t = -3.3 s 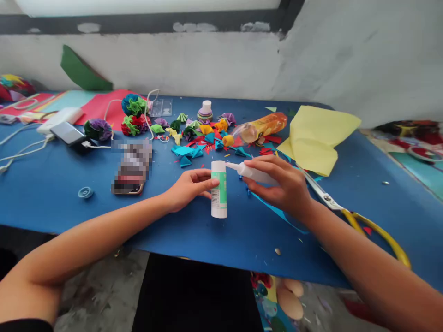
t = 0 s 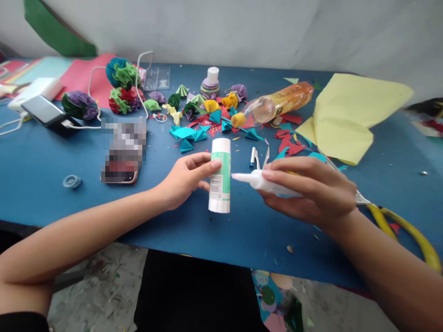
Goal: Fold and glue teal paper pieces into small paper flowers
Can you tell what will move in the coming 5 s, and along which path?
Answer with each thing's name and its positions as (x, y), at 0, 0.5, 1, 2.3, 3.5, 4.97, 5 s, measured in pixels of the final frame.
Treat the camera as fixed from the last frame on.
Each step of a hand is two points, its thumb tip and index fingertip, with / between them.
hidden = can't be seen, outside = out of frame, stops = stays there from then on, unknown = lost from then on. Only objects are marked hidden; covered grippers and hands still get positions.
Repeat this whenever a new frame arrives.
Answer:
white and green glue stick: (220, 176) (222, 182) (218, 173) (224, 186) (227, 213) stops
white glue bottle with yellow label: (272, 183) (279, 172) (266, 194) (302, 164) (322, 174) (345, 164) (353, 162)
left hand: (225, 160)/(223, 166) (228, 170)/(226, 169) (221, 154)/(223, 164) (230, 170)/(227, 176) (244, 195)/(241, 204) (240, 193)/(244, 200) (240, 193)/(244, 201)
right hand: (258, 184)/(254, 175) (260, 172)/(263, 158) (256, 194)/(253, 190) (265, 177)/(297, 153) (296, 209)/(316, 142) (328, 182)/(340, 149) (337, 182)/(348, 145)

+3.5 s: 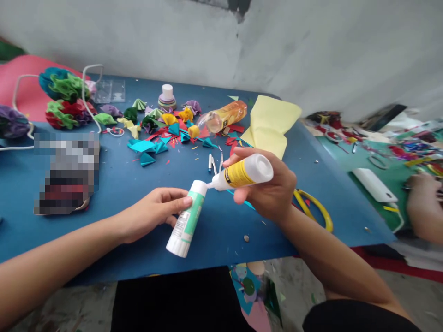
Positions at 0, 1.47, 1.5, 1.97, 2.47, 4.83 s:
white glue bottle with yellow label: (241, 173) (253, 164) (257, 163) (243, 171) (246, 171) hidden
left hand: (199, 198)/(201, 206) (196, 197)/(203, 202) (195, 196)/(202, 203) (196, 192)/(203, 202) (194, 190)/(201, 199) (193, 190)/(197, 193)
right hand: (230, 203)/(234, 150) (246, 179)/(250, 154) (250, 178)/(254, 151) (238, 187)/(243, 153) (240, 186)/(249, 154) unknown

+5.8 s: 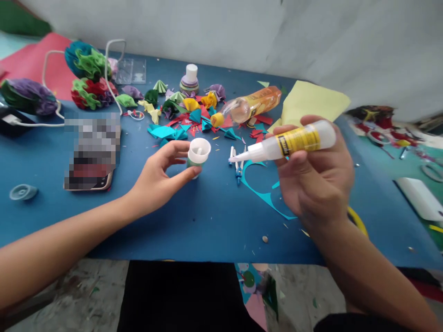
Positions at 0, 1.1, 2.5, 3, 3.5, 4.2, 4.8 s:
white and green glue stick: (197, 159) (168, 122) (148, 63) stops
white glue bottle with yellow label: (291, 143) (257, 156) (228, 170) (226, 166) (211, 185) (240, 179) (236, 180)
left hand: (202, 169)/(198, 152) (174, 127)/(163, 112) (163, 18)/(149, 19) unknown
right hand: (288, 154)/(299, 121) (248, 165)/(247, 147) (235, 176)/(224, 163) (230, 171)/(219, 159) (217, 190)/(203, 176) (247, 175)/(227, 169) (236, 179)/(223, 176)

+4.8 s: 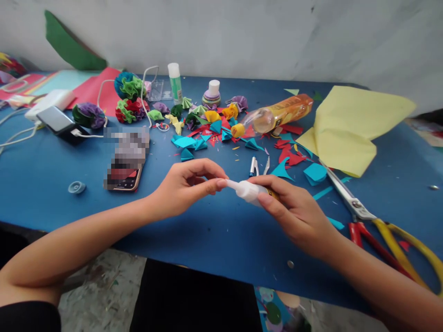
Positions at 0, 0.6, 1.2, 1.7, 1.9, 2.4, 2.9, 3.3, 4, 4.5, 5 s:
white glue bottle with yellow label: (255, 193) (259, 210) (253, 219) (253, 216) (253, 216) (248, 207) (252, 206) (255, 198) (253, 199) (241, 195) (216, 188)
left hand: (229, 183)/(225, 183) (230, 205)/(237, 189) (233, 234)/(243, 181) (236, 222)/(235, 209) (235, 238)/(243, 192) (233, 208)/(237, 204) (235, 210)/(236, 198) (230, 200)/(231, 192) (234, 204)/(230, 198) (224, 203)/(241, 183) (226, 197)/(226, 192)
right hand: (254, 192)/(241, 187) (254, 195)/(236, 203) (251, 206)/(238, 216) (247, 199)/(235, 212) (247, 197)/(234, 211) (241, 200)/(232, 201) (245, 202)/(236, 195) (248, 200)/(246, 188) (263, 195)/(240, 185) (240, 200)/(236, 188) (250, 184)/(257, 174)

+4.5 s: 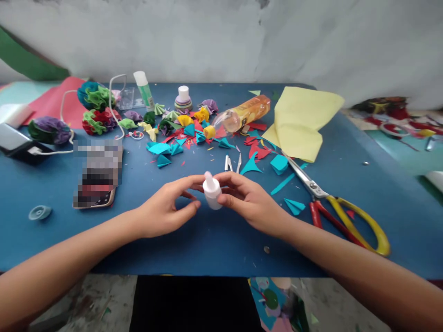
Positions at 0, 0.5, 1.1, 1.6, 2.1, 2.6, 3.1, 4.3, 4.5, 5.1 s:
white glue bottle with yellow label: (213, 192) (191, 189) (179, 176) (182, 182) (184, 186) (184, 187) (183, 187) (185, 193) (183, 194) (183, 197)
silver and blue drawing compass: (232, 165) (233, 170) (235, 170) (247, 170) (250, 178) (249, 178) (252, 176) (251, 179) (250, 181) (243, 189)
left hand: (200, 202)/(214, 181) (200, 196)/(202, 191) (193, 179)/(190, 177) (198, 187)/(192, 184) (197, 189)/(198, 182) (197, 188)/(199, 181) (198, 187)/(198, 182) (196, 182)/(198, 186) (194, 179)/(192, 188) (193, 178)/(197, 190)
right hand: (211, 197)/(208, 186) (224, 181)/(231, 170) (239, 169)/(240, 176) (249, 176)/(239, 178) (240, 183)/(237, 183) (242, 183)/(239, 180) (244, 180)/(241, 180) (244, 183)/(239, 182) (242, 184)/(236, 182) (238, 192)/(227, 188)

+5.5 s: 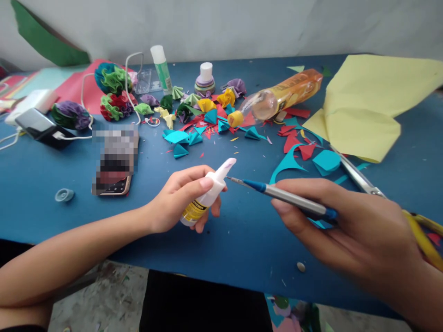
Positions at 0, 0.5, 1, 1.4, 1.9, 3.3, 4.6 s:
silver and blue drawing compass: (288, 198) (287, 196) (284, 196) (282, 196) (278, 195) (286, 195) (284, 205)
left hand: (217, 177)/(220, 191) (223, 183)/(207, 187) (223, 182)/(201, 185) (223, 183)/(202, 185) (227, 185)/(204, 188) (224, 182)/(218, 192) (219, 174)/(212, 176)
right hand: (278, 200)/(262, 193) (277, 197)/(263, 192) (273, 196)/(261, 193) (273, 192)/(264, 189) (274, 194)/(259, 191) (277, 195)/(263, 190) (278, 199)/(257, 198)

